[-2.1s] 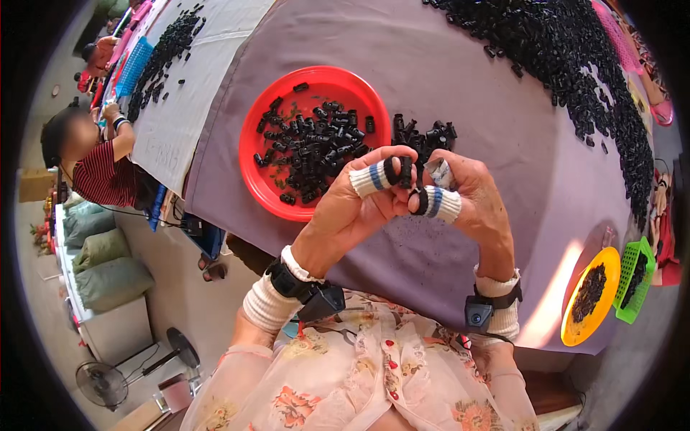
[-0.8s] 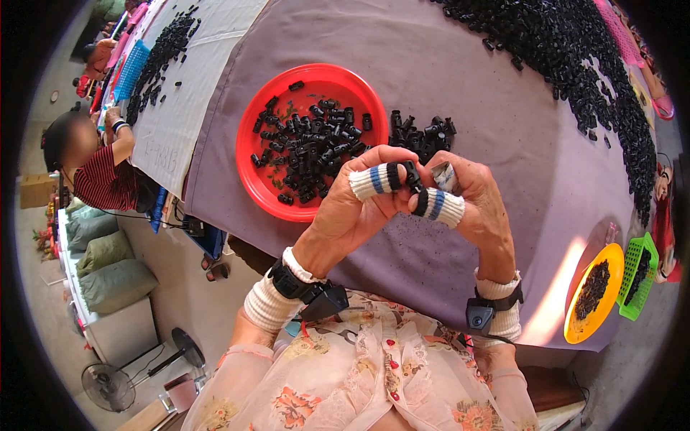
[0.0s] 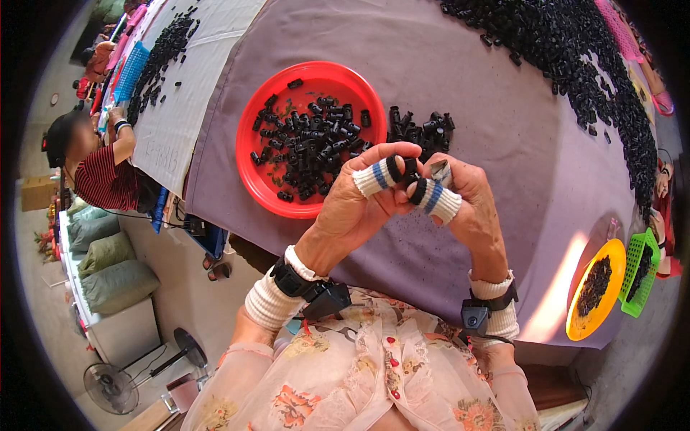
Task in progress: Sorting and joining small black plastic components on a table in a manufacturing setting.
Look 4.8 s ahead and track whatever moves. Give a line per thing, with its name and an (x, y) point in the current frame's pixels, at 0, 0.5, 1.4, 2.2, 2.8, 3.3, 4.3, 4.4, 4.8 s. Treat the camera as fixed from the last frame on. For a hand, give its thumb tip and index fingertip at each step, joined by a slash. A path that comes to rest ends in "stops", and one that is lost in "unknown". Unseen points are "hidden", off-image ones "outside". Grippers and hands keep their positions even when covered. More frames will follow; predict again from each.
small metal trimming blade with taped handle: (440, 172) (448, 179) (443, 175) (434, 179) (430, 187) (436, 180) (445, 181) (453, 179) (454, 173)
small black plastic component: (410, 172) (411, 172) (420, 180) (416, 185) (414, 191) (414, 188) (414, 174) stops
left hand: (387, 162)/(409, 149) (389, 162)/(404, 150) (397, 168)/(418, 158) (400, 168)/(415, 159) (403, 174)/(419, 164) (395, 171)/(415, 162) (396, 169)/(408, 153) (398, 175)/(408, 156) (410, 191)/(416, 165)
right hand: (409, 190)/(420, 185) (409, 192)/(422, 176) (411, 201)/(437, 190) (404, 209)/(422, 190) (403, 211)/(411, 197) (406, 215)/(427, 194) (409, 201)/(425, 188) (418, 194)/(426, 184) (427, 185)/(427, 186)

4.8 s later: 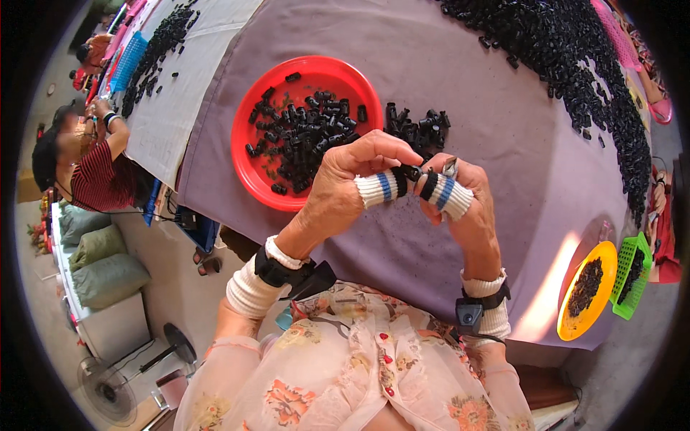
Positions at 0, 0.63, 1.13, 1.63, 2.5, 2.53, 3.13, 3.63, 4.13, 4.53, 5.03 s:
small metal trimming blade with taped handle: (450, 169) (448, 167) (435, 168) (419, 173) (427, 183) (427, 183) (428, 180) (427, 179) (443, 174) (433, 177) (426, 177)
small black plastic component: (411, 172) (409, 175) (406, 181) (387, 186) (401, 194) (401, 194) (402, 194) (401, 193) (388, 183) (378, 176) (394, 185)
left hand: (406, 185)/(412, 160) (400, 190)/(409, 160) (398, 189)/(404, 170) (381, 197)/(390, 176) (389, 204)/(399, 185) (388, 204)/(399, 186) (392, 205)/(399, 186) (391, 203)/(400, 184) (378, 183)/(386, 173) (354, 170)/(375, 166) (371, 173)/(390, 173)
right hand: (423, 180)/(422, 182) (427, 177)/(423, 181) (415, 174)/(415, 186) (402, 181)/(403, 190) (410, 191)/(414, 209) (411, 190)/(414, 208) (411, 189)/(411, 205) (412, 186)/(414, 205) (429, 178)/(418, 185) (417, 184)/(412, 188) (401, 185)/(401, 172)

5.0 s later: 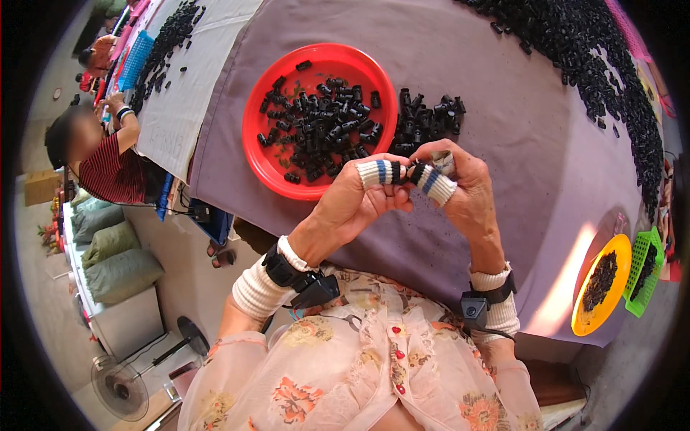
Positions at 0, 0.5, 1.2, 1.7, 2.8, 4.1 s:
small metal trimming blade with taped handle: (442, 163) (454, 160) (458, 154) (468, 161) (478, 156) (464, 154)
small black plastic component: hidden hidden hidden (419, 181) (426, 148) (425, 142)
left hand: (386, 160)/(405, 160) (387, 164)/(413, 162) (375, 183)/(387, 166) (407, 181)/(415, 170) (401, 136)/(425, 128) (405, 138)/(421, 116)
right hand: (416, 172)/(416, 158) (429, 165)/(426, 157) (438, 165)/(438, 161) (447, 166)/(449, 165) (433, 166)/(448, 158) (430, 158)/(431, 154)

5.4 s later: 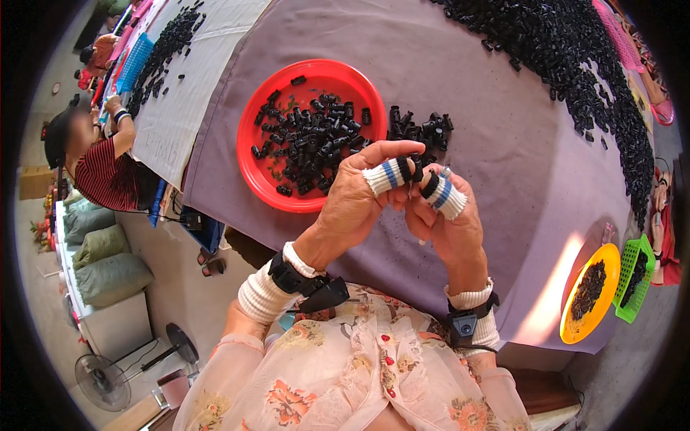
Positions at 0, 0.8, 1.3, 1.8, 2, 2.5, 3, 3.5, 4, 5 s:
small metal trimming blade with taped handle: (445, 175) (439, 179) (438, 177) (434, 177) (434, 178) (436, 185) (440, 177) (434, 179) (448, 170) (442, 172)
small black plastic component: (416, 168) (418, 175) (419, 180) (418, 180) (418, 181) (417, 188) (419, 181) (416, 186) (417, 175) (414, 177)
left hand: (398, 159)/(414, 144) (399, 165)/(421, 157) (402, 167)/(419, 157) (398, 167)/(416, 159) (398, 167)/(416, 159) (402, 167)/(420, 162) (401, 167)/(419, 162) (402, 167)/(418, 163) (400, 164)/(418, 155) (397, 165)/(413, 155)
right hand: (431, 178)/(422, 181) (408, 201)/(424, 192) (406, 204)/(427, 189) (405, 202)/(428, 190) (406, 203)/(428, 189) (407, 206)/(423, 195) (408, 204)/(432, 190) (406, 206)/(424, 193) (412, 189)/(429, 172) (408, 193)/(426, 165)

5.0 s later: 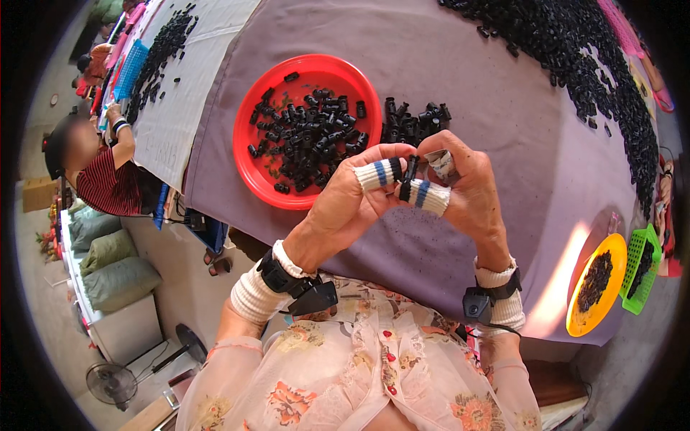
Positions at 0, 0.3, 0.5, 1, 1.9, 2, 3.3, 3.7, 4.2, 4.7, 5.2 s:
small metal trimming blade with taped handle: (439, 164) (443, 162) (435, 167) (427, 171) (424, 176) (424, 176) (424, 171) (424, 165) (424, 169) (439, 157) (428, 160)
right hand: (404, 187)/(421, 157) (403, 184)/(429, 161) (402, 193)/(430, 176) (399, 202)/(425, 178) (397, 200)/(409, 178) (397, 200)/(408, 178) (398, 197)/(414, 179) (396, 198)/(423, 176) (397, 199)/(418, 180) (402, 184)/(420, 150) (402, 185)/(416, 155)

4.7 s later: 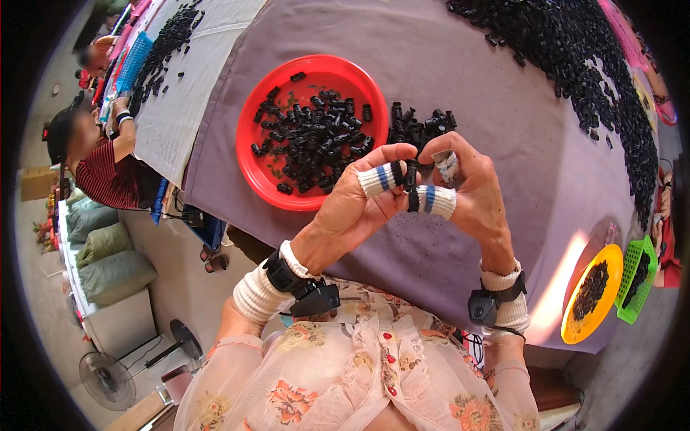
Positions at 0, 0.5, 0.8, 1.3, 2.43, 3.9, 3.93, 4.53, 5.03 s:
small metal trimming blade with taped handle: (445, 165) (433, 167) (428, 171) (477, 117) (462, 152) (454, 169) (454, 169) (449, 169) (447, 170)
small black plastic component: hidden hidden hidden hidden (432, 162) (417, 166) stops
left hand: (391, 164)/(407, 151) (402, 165)/(410, 150) (398, 165)/(411, 153) (313, 144)/(317, 131) (420, 165)/(427, 151) (395, 151)/(410, 141) (394, 151)/(410, 140) (394, 159)/(418, 141) (398, 162)/(420, 142)
right hand: (408, 190)/(426, 157) (407, 190)/(422, 161) (402, 193)/(420, 167) (464, 126)/(463, 119) (436, 162)/(440, 162) (416, 187)/(440, 182) (415, 187)/(439, 182) (415, 179)/(429, 182) (421, 171)/(425, 181)

